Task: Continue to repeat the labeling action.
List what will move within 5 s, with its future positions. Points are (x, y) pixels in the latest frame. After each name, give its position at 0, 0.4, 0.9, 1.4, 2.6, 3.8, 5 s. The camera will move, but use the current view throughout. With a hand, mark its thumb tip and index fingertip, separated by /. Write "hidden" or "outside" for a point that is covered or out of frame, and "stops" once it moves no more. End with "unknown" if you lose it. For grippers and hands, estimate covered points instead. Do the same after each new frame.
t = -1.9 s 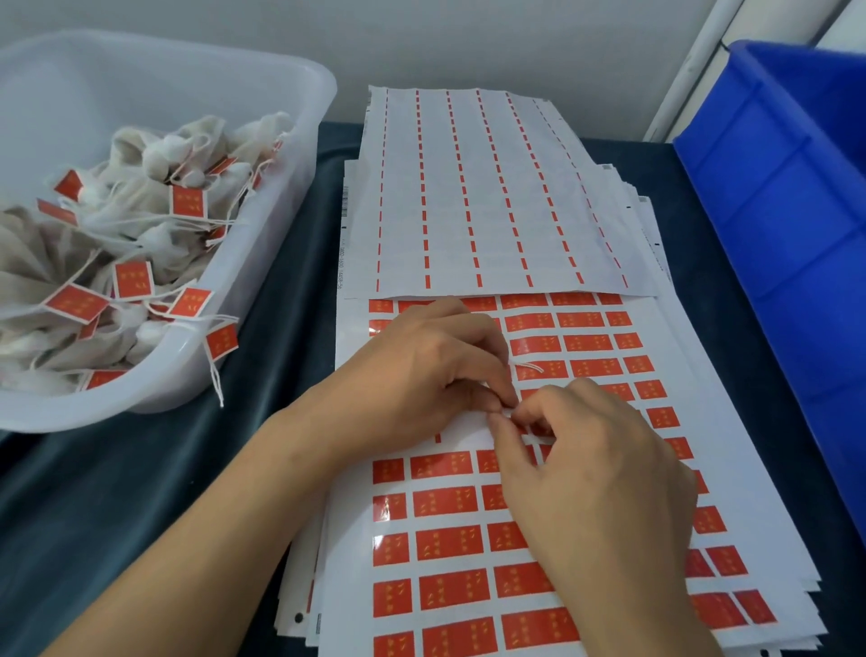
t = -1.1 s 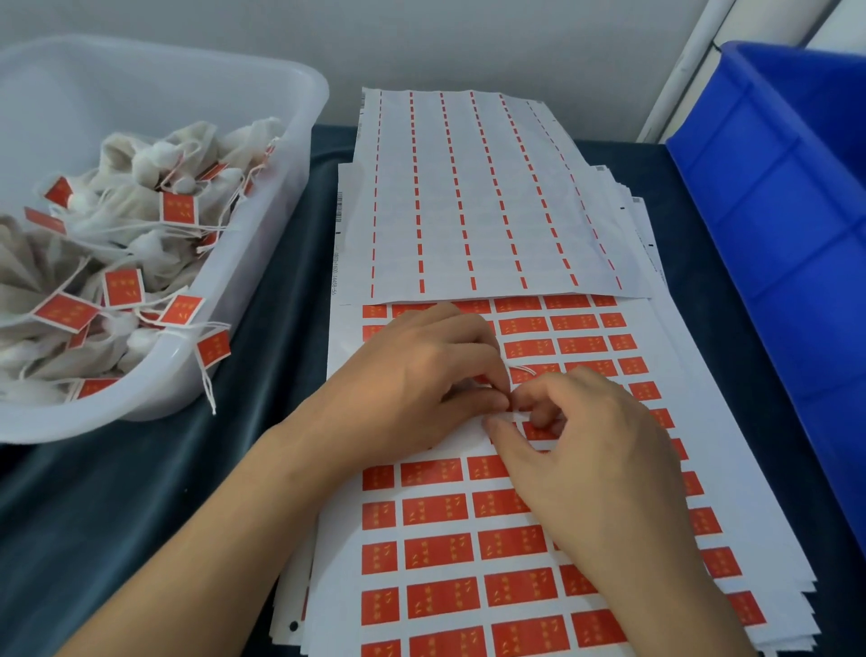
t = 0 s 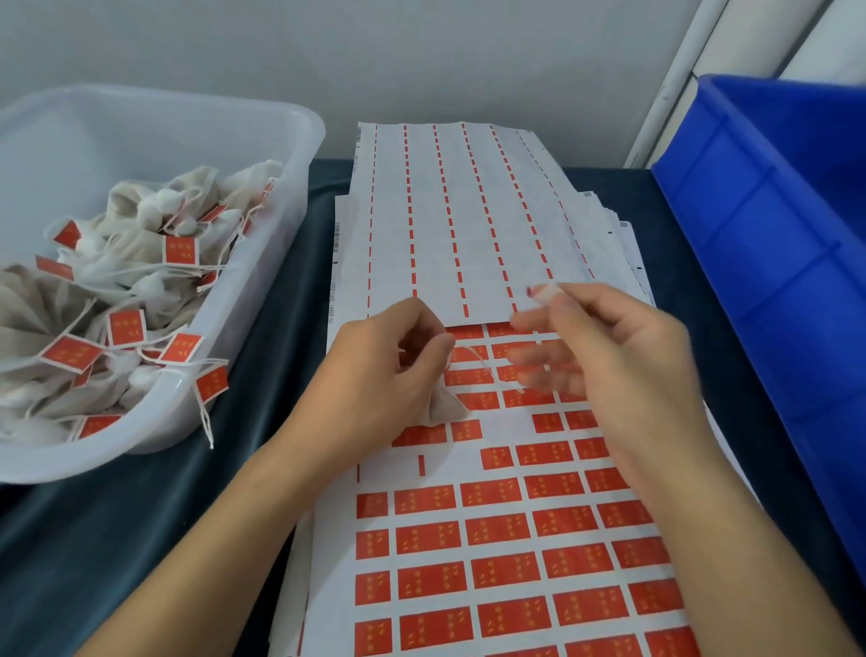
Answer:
white drawstring tea bag: (441, 400) (442, 402) (431, 387) (437, 397) (432, 395) hidden (426, 384)
small red sticker label: (544, 293) (494, 289) (496, 289) (506, 278) (492, 312) (484, 310) (464, 311)
left hand: (454, 330)/(453, 343) (474, 335)/(478, 325) (450, 310)/(460, 300) (467, 320)/(474, 342) (467, 307)/(483, 330) (471, 310)/(484, 328) (455, 302)/(458, 324)
right hand: (545, 291)/(534, 288) (488, 311)/(487, 285) (488, 320)/(488, 286) (496, 304)/(502, 274) (498, 297)/(494, 294) (489, 299)/(488, 294) (484, 302)/(472, 320)

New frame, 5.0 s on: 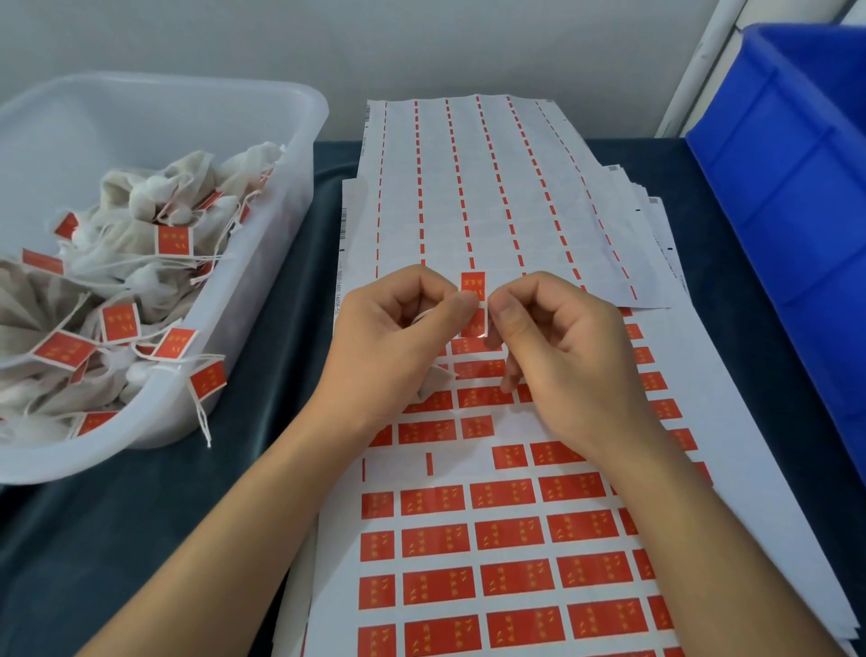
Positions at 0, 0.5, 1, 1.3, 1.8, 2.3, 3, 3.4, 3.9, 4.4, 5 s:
white drawstring tea bag: (433, 379) (436, 378) hidden hidden hidden (421, 389) (420, 390) (419, 390) (419, 390) (411, 393) (419, 393)
small red sticker label: (474, 301) (477, 299) (489, 300) (480, 300) (484, 317) (485, 324) (489, 333) (489, 332) (489, 333) (472, 328) (479, 330)
left hand: (463, 291)/(467, 315) (469, 292)/(474, 317) (479, 309)/(469, 304) (483, 309)/(477, 291) (485, 313)/(475, 306) (472, 311)/(477, 322) (472, 318)/(475, 332) (472, 317)/(476, 332) (475, 319)/(477, 334) (463, 314)/(466, 334) (467, 319)/(467, 334)
right hand: (494, 291)/(481, 310) (490, 298)/(481, 308) (499, 292)/(492, 304) (499, 291)/(495, 304) (500, 287)/(502, 291) (497, 288)/(498, 289) (499, 288)/(498, 295) (498, 290)/(498, 296) (497, 291)/(495, 294) (485, 321)/(479, 281) (486, 311)/(478, 315)

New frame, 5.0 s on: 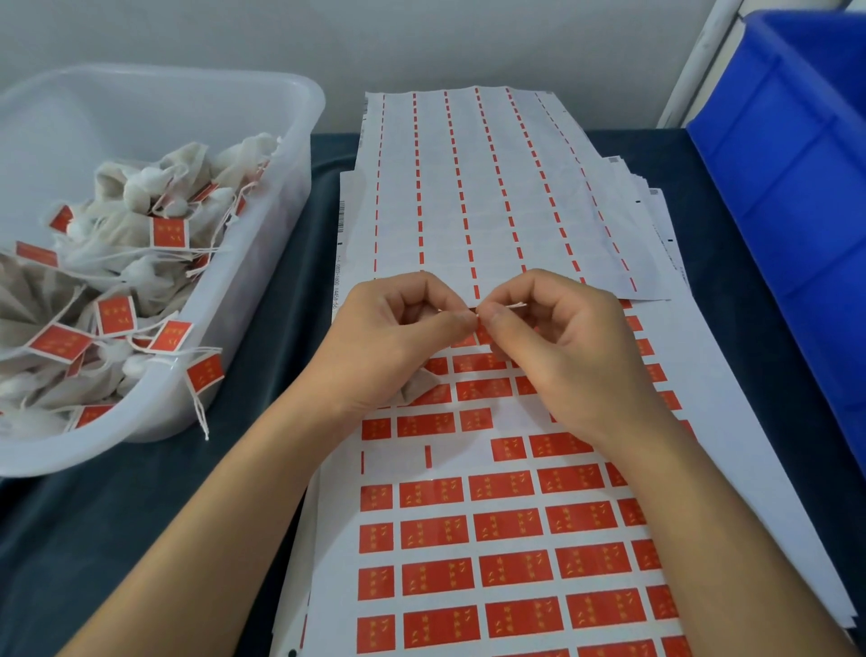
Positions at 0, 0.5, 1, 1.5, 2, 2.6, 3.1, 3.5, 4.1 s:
white drawstring tea bag: (418, 386) (416, 382) (413, 378) (410, 374) (1, 139) (49, 162) hidden hidden hidden
left hand: (466, 312)/(466, 326) (465, 307)/(466, 326) (464, 310)/(465, 327) (428, 341)/(421, 320) outside (42, 172)/(86, 142) (579, 359)/(576, 323) (588, 385)/(596, 353) (670, 439)/(652, 402)
right hand: (485, 303)/(477, 307) (486, 307)/(480, 306) (477, 317)/(475, 316) (476, 302)/(477, 304) (17, 176)/(6, 175) (139, 139)/(113, 141) (545, 341)/(542, 340) (600, 334)/(609, 349) outside

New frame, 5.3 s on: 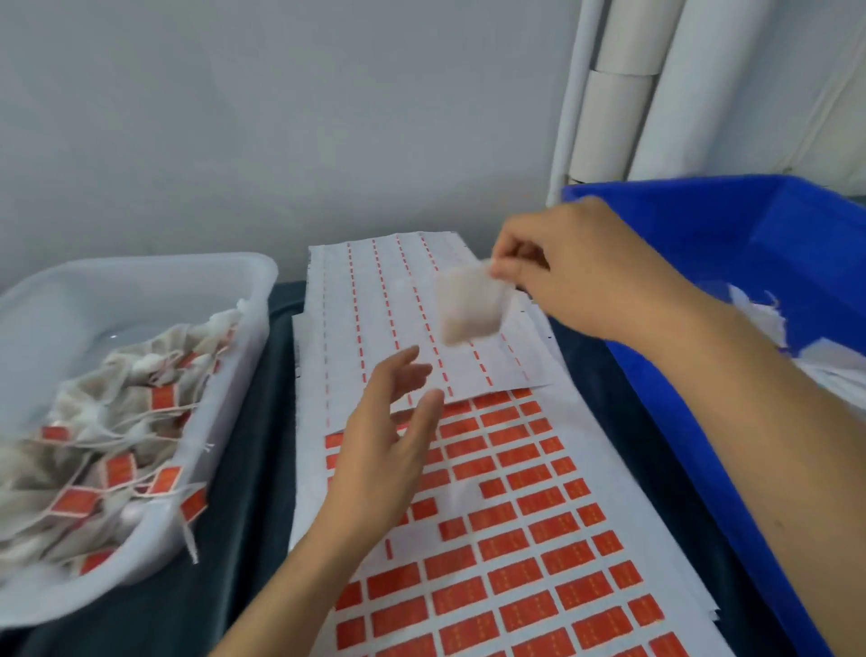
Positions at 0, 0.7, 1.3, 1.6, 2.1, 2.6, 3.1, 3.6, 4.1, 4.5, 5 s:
white drawstring tea bag: (471, 302) (394, 431) (408, 436) (414, 442) (424, 443) (411, 444) (427, 457) (392, 438) (377, 421) (386, 433) (376, 425)
left hand: (444, 390)/(425, 344) (391, 407)/(408, 422) (397, 399)/(415, 433) (403, 407)/(421, 433) (419, 421)/(434, 451) (440, 440)/(433, 431) (442, 437)/(443, 467) (394, 411)/(418, 434) (395, 394)/(409, 415) (423, 426)/(420, 441) (397, 411)/(402, 428)
right hand: (492, 260)/(499, 267) (359, 389)/(359, 390) (395, 364)/(389, 367) (429, 352)/(420, 358) (478, 343)/(465, 343) (459, 348)/(441, 345) (479, 340)/(471, 340) (459, 344)/(443, 345) (413, 361)/(407, 369) (391, 388)/(386, 393) (393, 380)/(386, 385)

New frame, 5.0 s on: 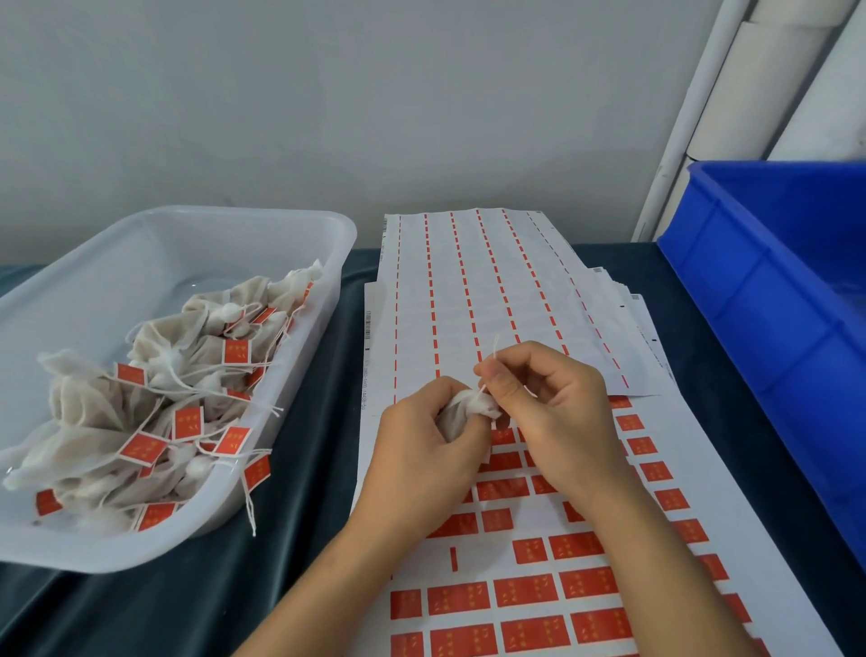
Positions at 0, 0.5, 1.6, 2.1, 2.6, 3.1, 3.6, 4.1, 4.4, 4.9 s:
white drawstring tea bag: (467, 412) (470, 411) (445, 405) (461, 417) (446, 414) (449, 416) (450, 415) (450, 432) (457, 436) (472, 450)
left hand: (485, 399)/(490, 419) (485, 389)/(493, 414) (452, 371)/(469, 393) (485, 384)/(491, 417) (464, 375)/(471, 413) (459, 378)/(478, 403) (461, 378)/(460, 403) (464, 378)/(491, 398) (474, 382)/(503, 404) (488, 386)/(512, 406)
right hand: (492, 363)/(479, 368) (493, 361)/(483, 365) (471, 377)/(463, 379) (485, 366)/(478, 371) (478, 383)/(467, 373) (467, 394)/(466, 377) (475, 383)/(472, 375) (516, 356)/(515, 353) (528, 351)/(531, 349) (523, 352)/(525, 348)

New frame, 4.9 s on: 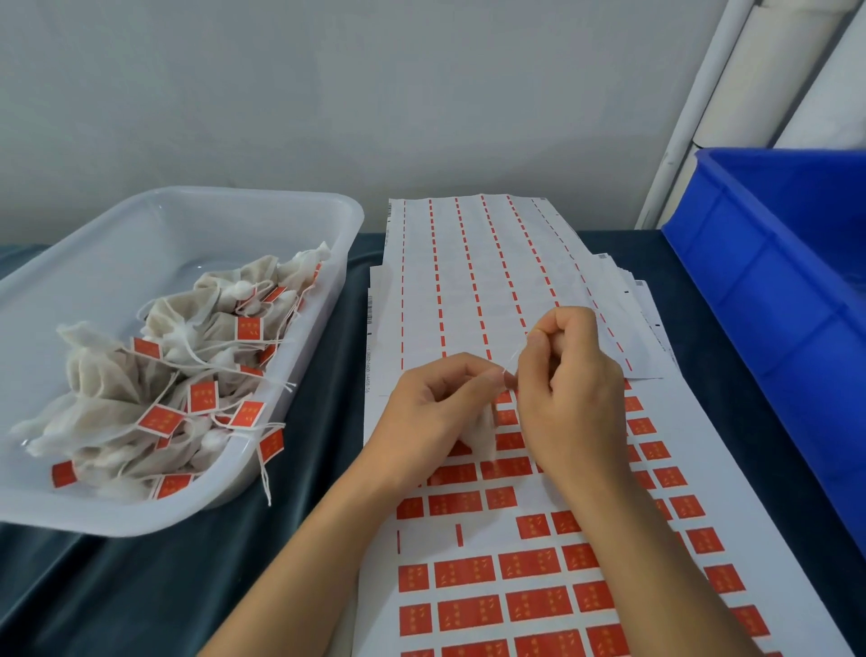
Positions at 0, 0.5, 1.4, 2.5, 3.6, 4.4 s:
white drawstring tea bag: (480, 427) (491, 413) (524, 446) (504, 426) (460, 393) (462, 395)
sheet of red sticker labels: (545, 532) (545, 532) (567, 551) (581, 547) (597, 541) (604, 541)
left hand: (496, 365)/(520, 385) (489, 357)/(508, 367) (516, 374)/(535, 384) (486, 360)/(507, 368) (486, 360)/(495, 370) (492, 362)/(498, 369)
right hand: (532, 331)/(534, 328) (510, 324)/(515, 324) (538, 497)/(577, 462) (469, 536)/(519, 525) (456, 538)/(502, 521) (474, 520)/(500, 514)

